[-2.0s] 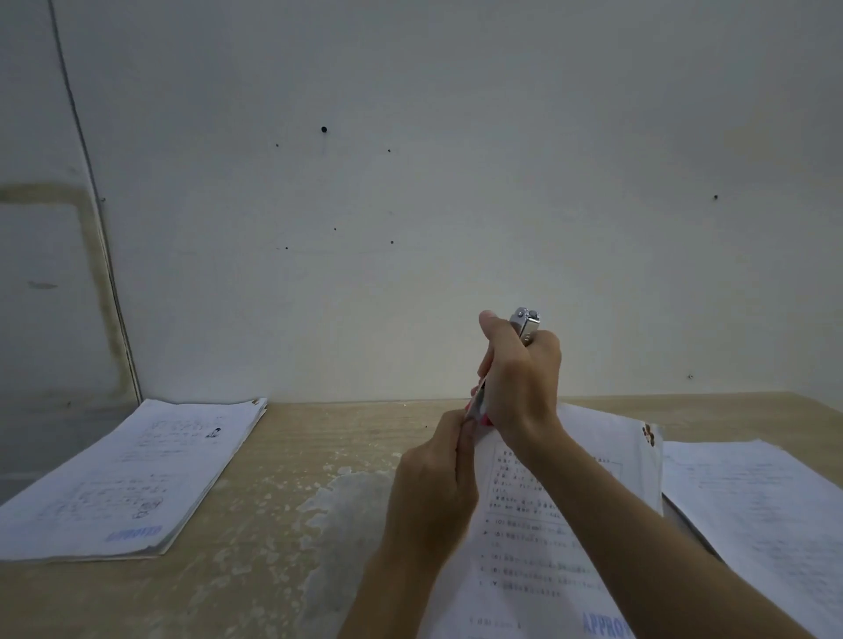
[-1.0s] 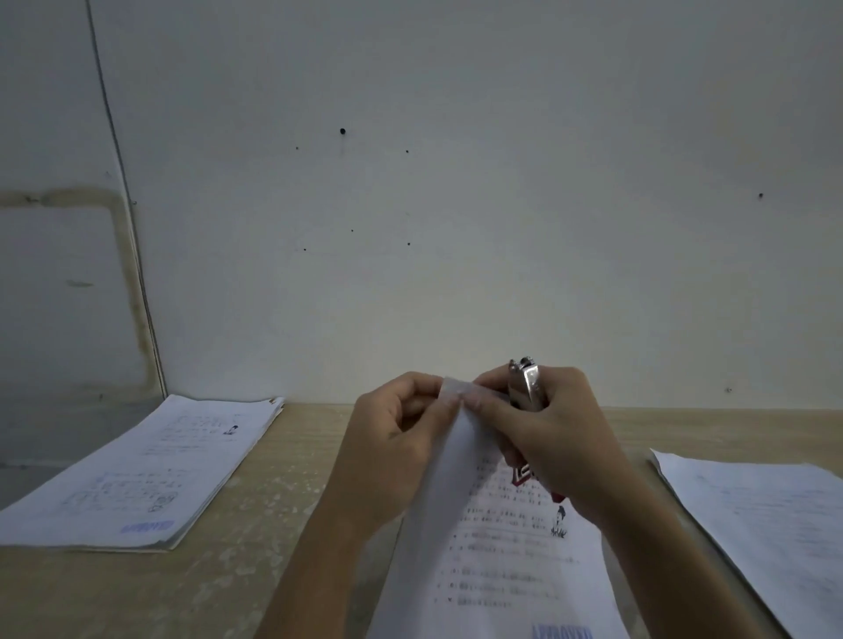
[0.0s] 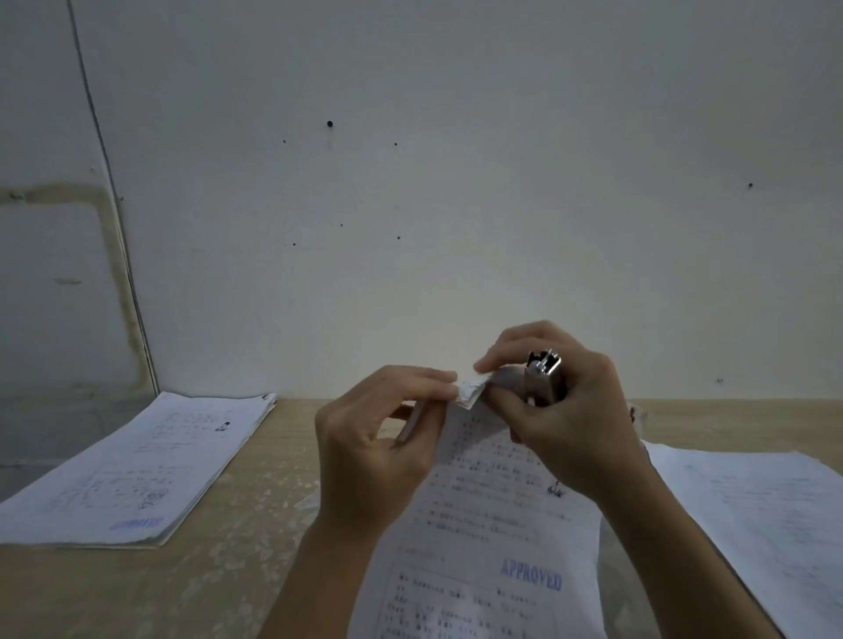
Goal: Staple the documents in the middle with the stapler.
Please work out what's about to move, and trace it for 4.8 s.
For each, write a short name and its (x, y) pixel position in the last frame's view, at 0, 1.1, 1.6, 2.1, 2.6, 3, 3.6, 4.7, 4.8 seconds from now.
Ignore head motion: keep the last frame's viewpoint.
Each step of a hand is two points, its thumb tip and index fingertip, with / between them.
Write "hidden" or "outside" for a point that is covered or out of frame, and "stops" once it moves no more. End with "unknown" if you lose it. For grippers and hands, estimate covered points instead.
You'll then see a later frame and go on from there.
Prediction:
red and silver stapler: (548, 402) (525, 426) (527, 424) (529, 424) (551, 400) (558, 413) (553, 413) (465, 449) (409, 445)
documents stamped APPROVED in blue: (481, 553) (476, 553) (477, 557) (477, 559) (505, 508) (441, 433) (418, 424) (357, 426) (322, 422)
left hand: (451, 387)/(455, 383) (432, 375)/(429, 376) (440, 373)/(444, 366) (440, 372)/(451, 359) (447, 388)/(452, 399) (329, 356)/(352, 349) (289, 293)/(277, 222) (171, 430)/(201, 377) (125, 417)/(160, 369)
right hand: (478, 385)/(474, 370) (462, 376)/(465, 408) (467, 379)/(464, 400) (463, 377)/(463, 398) (515, 324)/(501, 301) (523, 378)/(508, 361) (507, 379)/(497, 380) (419, 411)/(403, 383) (363, 417)/(351, 383)

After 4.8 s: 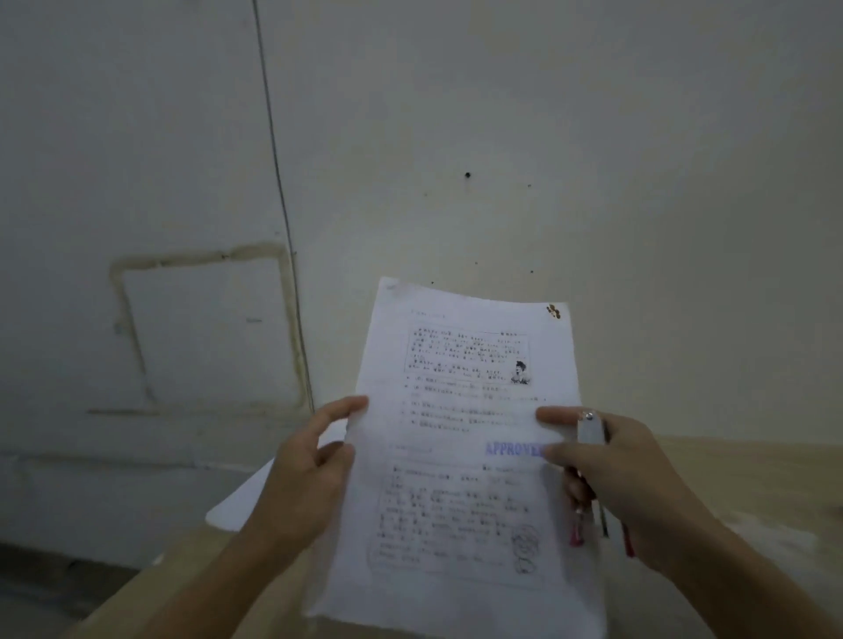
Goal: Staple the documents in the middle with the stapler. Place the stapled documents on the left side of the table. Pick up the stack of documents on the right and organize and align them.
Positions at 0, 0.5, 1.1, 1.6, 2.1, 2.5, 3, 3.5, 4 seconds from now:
red and silver stapler: (597, 481) (393, 496) (389, 488) (421, 469) (663, 538) outside outside outside outside
documents stamped APPROVED in blue: (464, 451) (321, 482) (325, 484) (330, 481) (329, 463) stops
left hand: (346, 439)/(374, 401) (243, 456)/(267, 439) (258, 467)/(272, 456) (311, 443)/(309, 432) (577, 541)/(589, 533) outside outside outside (760, 467)/(787, 481)
right hand: (544, 450)/(531, 418) (364, 471)/(364, 465) (367, 471)/(370, 465) (407, 457)/(410, 453) (608, 492)/(616, 515) outside outside outside outside

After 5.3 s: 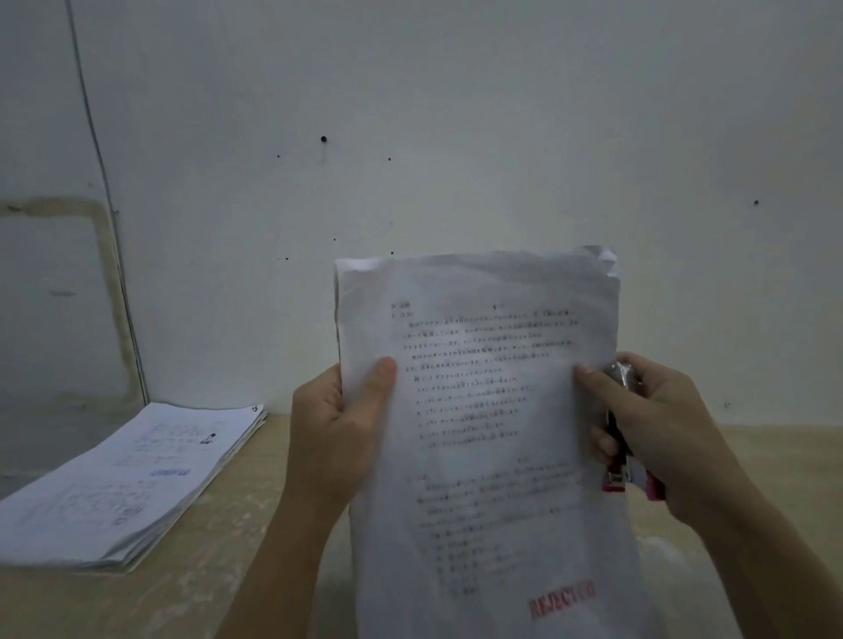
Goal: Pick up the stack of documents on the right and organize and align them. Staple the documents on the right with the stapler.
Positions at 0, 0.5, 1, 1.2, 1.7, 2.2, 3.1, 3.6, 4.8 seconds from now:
red and silver stapler: (627, 432) (630, 428) (646, 437) (617, 390) (563, 410) (573, 419) (658, 428) (651, 413) (594, 450)
documents stamped REJECTED in red: (487, 455) (477, 485) (492, 525) (477, 543) (517, 584) (539, 616) (580, 638) (573, 631) (543, 614)
left hand: (384, 356)/(400, 371) (357, 343)/(383, 352) (379, 366)/(403, 379) (407, 375)/(422, 400) (494, 401)/(496, 420) (500, 398)/(510, 423) (578, 446)/(572, 461) (549, 436)/(565, 426) (487, 395)/(504, 400)
right hand: (577, 363)/(579, 389) (569, 361)/(576, 360) (571, 389)/(609, 415) (567, 374)/(596, 331) (493, 374)/(498, 376) (502, 376)/(502, 391) (667, 340)/(618, 411) (663, 334)/(606, 386) (502, 392)/(506, 412)

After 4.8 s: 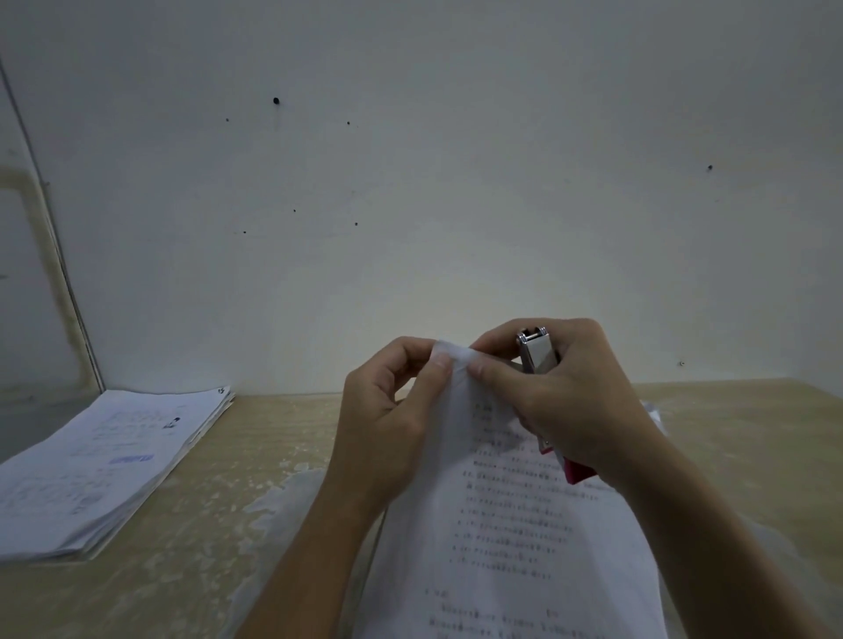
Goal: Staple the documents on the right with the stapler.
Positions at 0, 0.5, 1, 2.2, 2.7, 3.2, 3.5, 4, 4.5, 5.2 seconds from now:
red and silver stapler: (551, 402) (545, 398) (529, 396) (560, 366) (560, 371) (553, 367) (544, 365) (529, 372) (538, 402) (536, 419)
documents stamped REJECTED in red: (507, 560) (507, 559) (487, 565) (489, 538) (490, 532) (488, 534) (483, 536) (477, 545) (473, 548) (467, 575)
left hand: (449, 356)/(466, 361) (451, 359)/(468, 362) (444, 358)/(435, 413) (469, 360)/(456, 364) (472, 356)/(454, 363) (455, 342)/(443, 351) (447, 340)/(449, 344) (445, 344)/(475, 368) (451, 343)/(485, 377) (460, 351)/(475, 369)
right hand: (463, 351)/(466, 370) (456, 351)/(455, 355) (444, 364)/(438, 372) (481, 347)/(487, 361) (482, 343)/(492, 360) (473, 348)/(470, 349) (468, 348)/(462, 341) (467, 346)/(466, 372) (471, 342)/(470, 374) (473, 357)/(468, 388)

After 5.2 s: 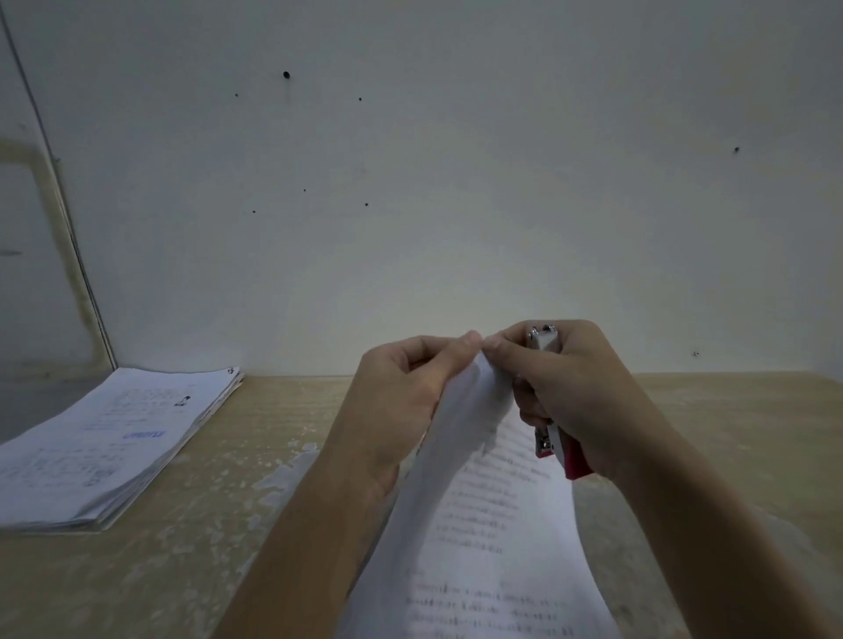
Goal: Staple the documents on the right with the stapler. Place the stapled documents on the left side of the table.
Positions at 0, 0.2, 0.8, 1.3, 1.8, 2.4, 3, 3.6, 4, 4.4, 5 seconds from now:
red and silver stapler: (555, 399) (549, 396) (589, 371) (624, 366) (608, 393) (547, 452) (555, 502) (555, 502) hidden hidden hidden
documents stamped REJECTED in red: (477, 556) (487, 554) (491, 500) (465, 437) (472, 404) (421, 406) (427, 397) (183, 287) (46, 368) (74, 443) (79, 446)
left hand: (473, 332)/(488, 351) (476, 331)/(481, 341) (471, 366)/(481, 345) (395, 344)/(407, 337) (394, 380)/(401, 369) (345, 370)/(357, 363) (353, 353)/(359, 342) (42, 327)/(67, 319) outside outside (28, 467)/(5, 437)
right hand: (486, 338)/(481, 370) (479, 332)/(477, 360) (510, 316)/(506, 327) (558, 316)/(619, 272) (564, 336)/(576, 339) (540, 457)/(528, 457) (512, 401)/(504, 388) (301, 315)/(289, 288) (155, 364)/(156, 353) (149, 433)/(149, 431) (25, 531)/(94, 473)

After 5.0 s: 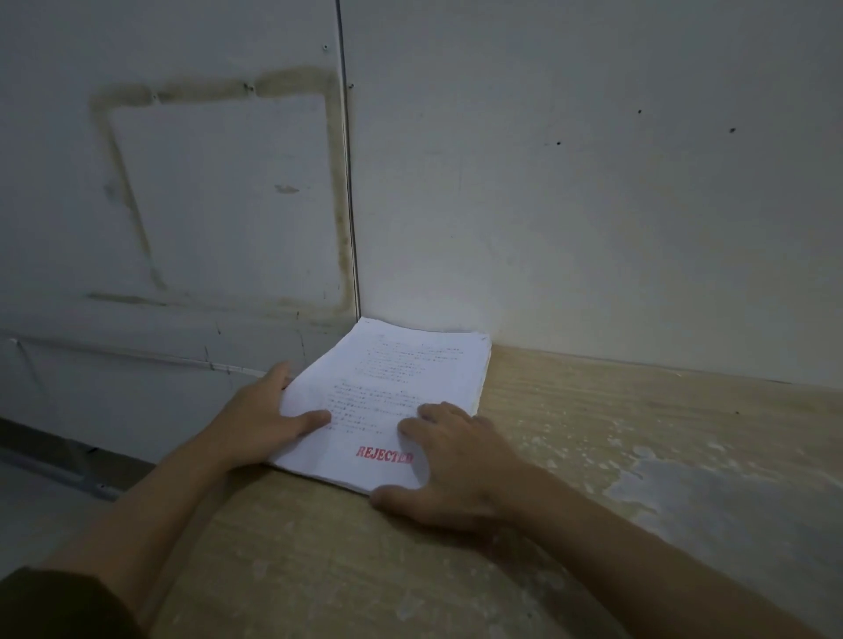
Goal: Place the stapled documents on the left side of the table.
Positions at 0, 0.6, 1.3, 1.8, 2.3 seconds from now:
red and silver stapler: hidden hidden outside outside (675, 472)
documents stamped REJECTED in red: (385, 398) (390, 398) (402, 400) stops
left hand: (334, 410)/(306, 373) (359, 389)/(339, 350) outside (839, 561)/(805, 474) (555, 434)/(558, 417)
right hand: (369, 488)/(398, 430) (407, 444)/(433, 400) outside outside (596, 454)/(580, 439)

